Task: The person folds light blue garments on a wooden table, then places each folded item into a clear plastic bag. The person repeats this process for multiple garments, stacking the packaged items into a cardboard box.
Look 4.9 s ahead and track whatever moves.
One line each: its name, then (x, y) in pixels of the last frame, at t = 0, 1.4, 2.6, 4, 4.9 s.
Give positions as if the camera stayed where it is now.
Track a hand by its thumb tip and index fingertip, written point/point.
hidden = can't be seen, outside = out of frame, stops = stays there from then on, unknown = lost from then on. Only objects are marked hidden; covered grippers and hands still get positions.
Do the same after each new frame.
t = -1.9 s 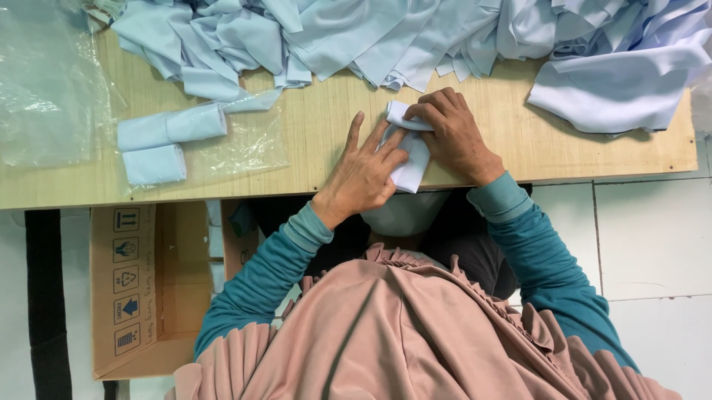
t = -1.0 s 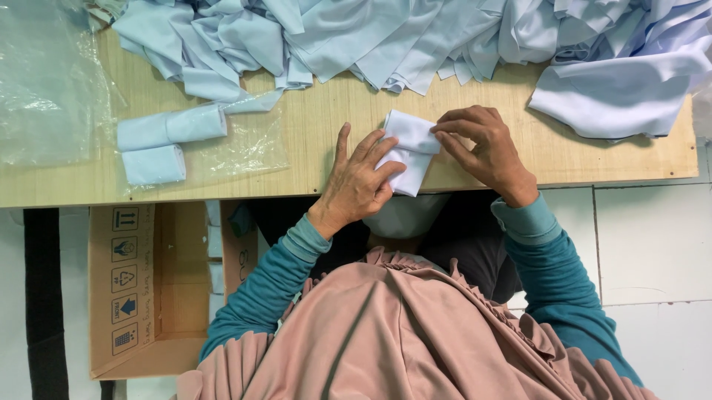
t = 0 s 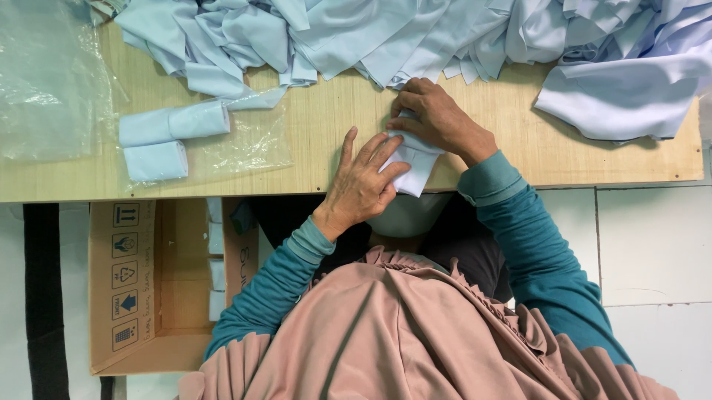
rolled light blue cloth: (414, 158) (408, 146) (407, 151) (402, 176) (300, 190)
left hand: (390, 179)/(406, 165) (395, 166)/(403, 157) (398, 168)/(403, 157) (403, 191)/(390, 159) (308, 188)/(305, 176)
right hand: (387, 126)/(394, 116) (416, 142)/(414, 131) (411, 150)/(414, 127) (410, 199)/(400, 182) (320, 177)/(314, 164)

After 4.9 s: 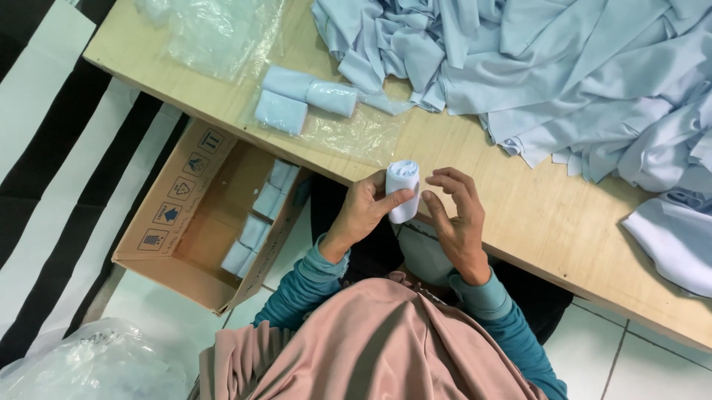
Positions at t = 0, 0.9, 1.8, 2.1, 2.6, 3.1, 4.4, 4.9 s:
rolled light blue cloth: (403, 191) (380, 203) (415, 177) (451, 172) (438, 172) (418, 176) (376, 163) (368, 162)
clear plastic bag of cloth rolls: (314, 109) (314, 109) (314, 109) (314, 109) (331, 121) (337, 129) (335, 136) (332, 136)
left hand: (414, 193)/(411, 181) (391, 195)/(388, 193) (397, 167)/(396, 161) (397, 156)/(379, 138) (401, 164)/(398, 162) (408, 176)/(409, 174) (412, 180)/(414, 175) (402, 183)/(406, 178)
right hand: (429, 188)/(431, 175) (399, 172)/(397, 178) (411, 182)/(424, 157) (447, 179)/(462, 153) (444, 176)/(450, 154) (412, 176)/(413, 161) (386, 159)/(387, 150) (373, 166)/(384, 155)

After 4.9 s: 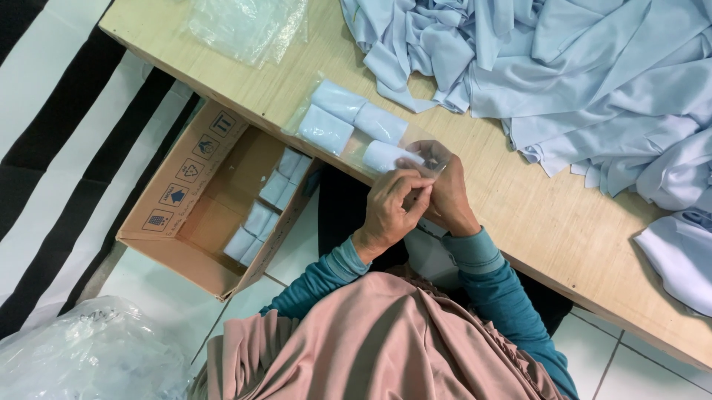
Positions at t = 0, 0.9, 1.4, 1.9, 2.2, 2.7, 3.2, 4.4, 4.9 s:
rolled light blue cloth: (390, 159) (362, 155) (362, 152) (366, 153) (363, 159) (430, 171) (484, 179) (538, 149) (465, 115)
clear plastic bag of cloth rolls: (358, 130) (350, 131) (349, 129) (354, 129) (361, 135) (411, 160) (458, 177) (514, 146) (436, 128)
left hand: (429, 183)/(433, 179) (424, 190)/(427, 185) (378, 155)/(358, 121) (388, 160)/(373, 112) (388, 160)/(401, 122) (439, 154)/(438, 129) (497, 131)/(486, 136) (495, 148)/(507, 101) (427, 105)/(431, 83)
right hand: (396, 163)/(407, 153) (400, 183)/(387, 170) (394, 185)/(367, 163) (412, 202)/(408, 178) (419, 195)/(413, 200) (500, 191)/(523, 169) (530, 162)/(516, 155) (552, 146)/(548, 143) (484, 108)/(497, 90)

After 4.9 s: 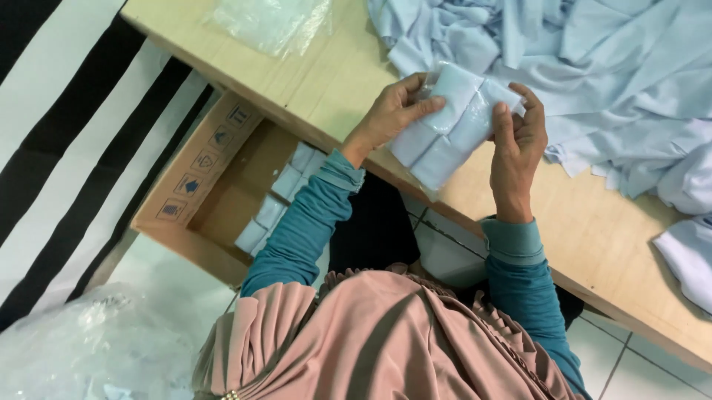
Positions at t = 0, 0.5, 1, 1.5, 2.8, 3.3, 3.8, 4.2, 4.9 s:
rolled light blue cloth: (485, 113) (245, 150) (264, 183) (279, 159) hidden hidden hidden hidden hidden
clear plastic bag of cloth rolls: (456, 126) (229, 161) (250, 194) (269, 168) (263, 162) stops
long light blue cloth piece: hidden hidden hidden hidden hidden hidden (478, 112) (585, 163) (655, 187)
empty clear plastic bag: (273, 20) (273, 20) (273, 20) (273, 20) (285, 39) (299, 34) (299, 43) stops
pile of light blue fabric: (590, 67) (590, 67) (590, 67) (590, 67) (590, 67) (608, 15) (637, 32) (645, 55) (710, 71)
left hand: (448, 102)/(451, 81) (215, 141)/(219, 128) (237, 178)/(238, 173) (262, 151)/(261, 150) (279, 75)/(280, 61) (337, 78)/(318, 62) (424, 105)/(406, 74) (504, 137)/(493, 86) (577, 80)/(538, 82)
right hand: (504, 106)/(516, 89) (256, 145)/(260, 125) (272, 189)/(268, 164) (280, 189)/(281, 173) (334, 90)/(332, 88) (382, 33)/outside (493, 95)/(490, 84) (647, 159)/(652, 150) (662, 210)/(668, 190)

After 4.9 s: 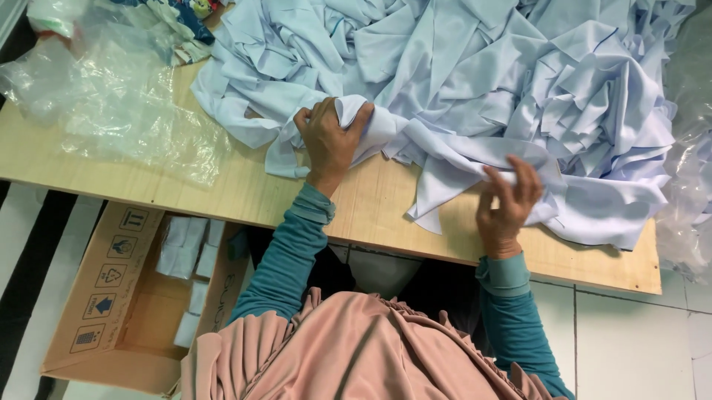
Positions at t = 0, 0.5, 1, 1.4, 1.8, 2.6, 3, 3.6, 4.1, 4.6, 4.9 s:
long light blue cloth piece: (481, 167) (497, 183) (495, 193) (406, 193) (393, 195) (391, 215) (387, 197) (375, 189) (373, 198) (382, 200) (375, 201)
pile of light blue fabric: (451, 72) (433, 80) (431, 81) (396, 103) stops
left hand: (370, 105)/(347, 115) (261, 74)/(233, 38) (367, 147)/(361, 142) (370, 184)/(357, 176) (360, 196)/(355, 173) (359, 223)/(355, 204) (328, 192)/(334, 153) (326, 217)/(307, 205) (273, 214)/(290, 221) (306, 196)/(305, 184) (302, 199)/(297, 198)
right hand: (497, 183)/(487, 167) (516, 187)/(523, 177) (486, 181)/(474, 174) (385, 196)/(388, 191) (424, 179)/(431, 175) (429, 220)/(433, 215) (445, 185)/(448, 183) (424, 215)/(440, 199) (465, 212)/(479, 201) (446, 215)/(463, 201) (457, 191)/(460, 197)

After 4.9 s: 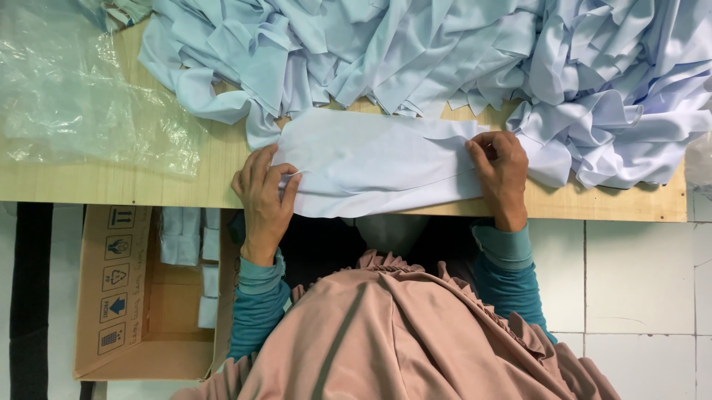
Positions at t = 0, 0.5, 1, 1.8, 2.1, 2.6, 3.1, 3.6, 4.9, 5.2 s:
left hand: (298, 173)/(292, 173) (288, 194)/(288, 197) (343, 197)/(337, 189) (337, 208)/(332, 203) (339, 208)/(335, 204) (277, 204)/(278, 200) (334, 202)/(334, 196) (344, 202)/(344, 198) (347, 204)/(348, 199) (328, 202)/(330, 197)
right hand: (471, 139)/(475, 144) (508, 150)/(513, 147) (470, 195)/(476, 190) (495, 175)/(489, 170) (496, 167)/(497, 160) (494, 146)/(509, 133) (479, 160)/(492, 168) (483, 152)/(490, 127) (516, 124)/(516, 129) (514, 124)/(517, 126)

